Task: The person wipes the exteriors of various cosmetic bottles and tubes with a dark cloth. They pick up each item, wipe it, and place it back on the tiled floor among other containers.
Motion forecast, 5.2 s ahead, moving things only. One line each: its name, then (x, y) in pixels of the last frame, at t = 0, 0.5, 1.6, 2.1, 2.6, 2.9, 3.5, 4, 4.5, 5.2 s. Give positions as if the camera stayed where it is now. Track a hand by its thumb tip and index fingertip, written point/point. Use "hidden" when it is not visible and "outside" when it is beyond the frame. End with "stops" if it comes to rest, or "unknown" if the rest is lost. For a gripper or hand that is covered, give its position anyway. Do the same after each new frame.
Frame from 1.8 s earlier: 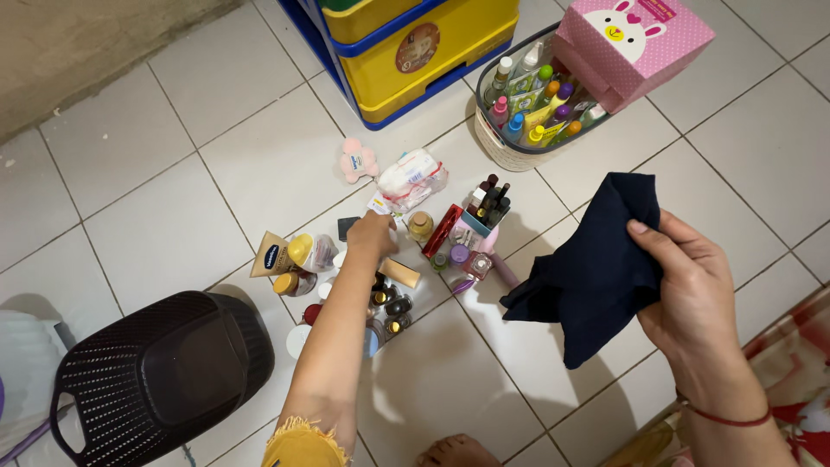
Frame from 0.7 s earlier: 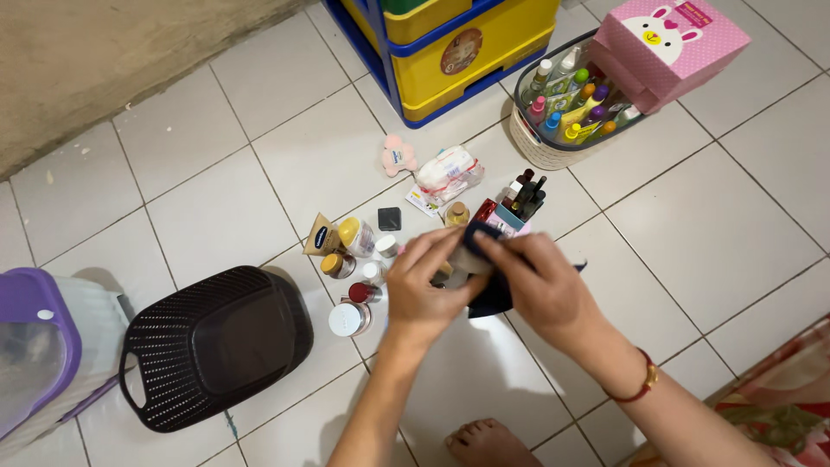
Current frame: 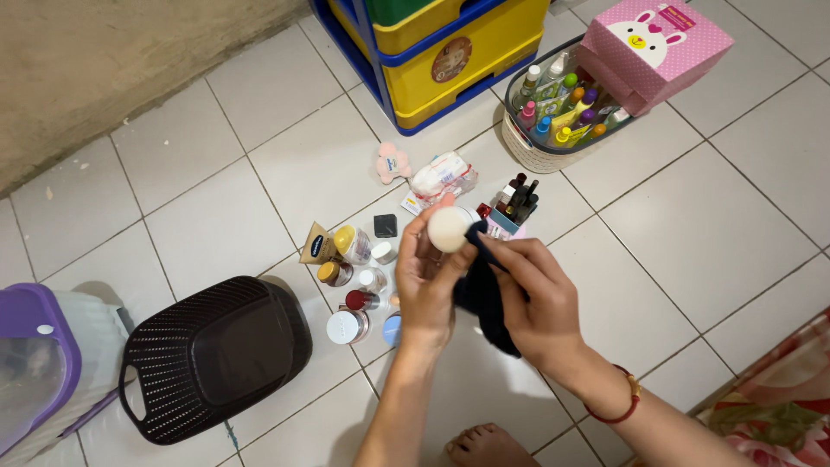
dark navy cloth: (482, 292) (509, 290) (523, 288) (541, 294) (563, 270) (563, 271) (565, 274) (534, 242) (511, 256) (509, 262)
small bottle with round white cap: (446, 236) (488, 255) (496, 261) (404, 199) (397, 206) (393, 211) (385, 220) stops
round glass perfume bottle with tan cap: (452, 215) (452, 215) (452, 215) (452, 215) (452, 215) (452, 215) (437, 201) (475, 249) (448, 233) (482, 243)
left hand: (472, 248)/(445, 206) (496, 262)/(473, 203) (498, 258)/(474, 211) (414, 205)/(397, 187) (385, 218)/(379, 215) (416, 234)/(407, 201) (445, 209)/(406, 191) (444, 236)/(461, 227) (396, 220)/(443, 198) (427, 224)/(475, 204)
right hand: (504, 263)/(485, 232) (530, 249)/(510, 219) (541, 250)/(518, 227) (555, 252)/(536, 232) (582, 237)/(563, 217) (583, 237)/(566, 217) (583, 233)/(575, 206) (503, 272)/(476, 243) (488, 275)/(463, 255) (517, 246)/(498, 220)

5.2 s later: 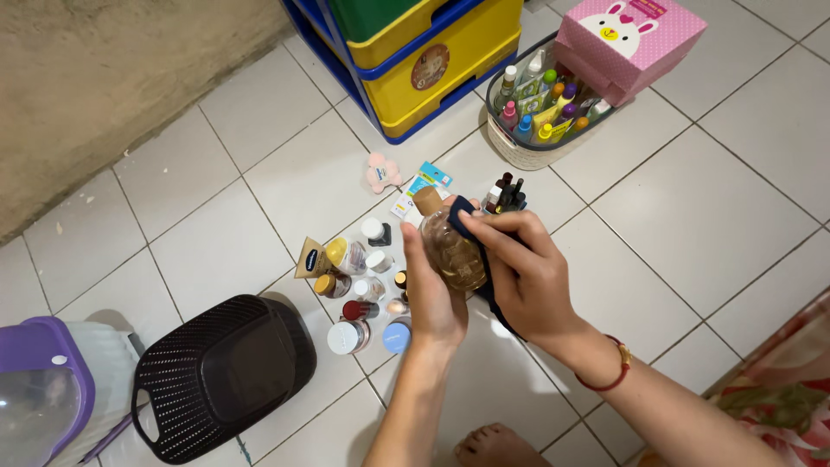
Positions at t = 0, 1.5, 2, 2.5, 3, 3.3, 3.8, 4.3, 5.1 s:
dark navy cloth: (482, 259) (477, 298) (464, 293) (476, 309) (486, 310) (542, 253) (577, 236) (592, 229) (603, 226)
round glass perfume bottle with tan cap: (449, 244) (422, 262) (429, 261) (423, 234) (401, 237) (384, 217) (407, 230) (405, 228) (400, 242)
left hand: (402, 228)/(451, 205) (377, 242)/(410, 233) (359, 242)/(402, 226) (447, 252)/(411, 200) (415, 236)/(394, 212) (412, 218)/(379, 201) (411, 238)/(405, 225) (412, 240)/(402, 222) (404, 255)/(394, 236)
right hand: (491, 244)/(467, 219) (483, 270)/(457, 246) (460, 282)/(455, 234) (487, 252)/(466, 242) (489, 268)/(470, 258) (562, 209)/(538, 194) (607, 192)/(582, 172) (624, 187)/(600, 165) (636, 184)/(615, 160)

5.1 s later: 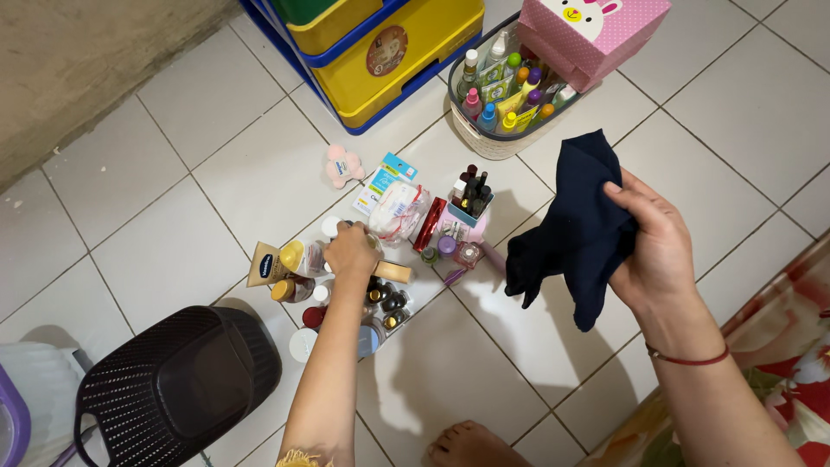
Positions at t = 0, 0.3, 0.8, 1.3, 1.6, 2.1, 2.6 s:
dark navy cloth: (577, 231) (577, 228) (584, 226) (588, 228) (548, 250) (437, 291) (447, 306)
pink square perfume bottle with clear cap: (468, 254) (468, 254) (474, 256) (479, 257) (471, 248) (389, 267) (395, 292)
left hand: (376, 256)/(365, 236) (374, 249)/(365, 228) (468, 254)/(471, 245) (485, 265)/(475, 245) (467, 263)/(463, 228) (406, 258)/(383, 221) (435, 291)/(391, 234)
right hand: (612, 186)/(589, 159) (614, 185)/(592, 159) (624, 184)/(600, 157) (625, 188)/(603, 162) (563, 219)/(550, 196) (449, 297)/(425, 258) (455, 296)/(430, 262)

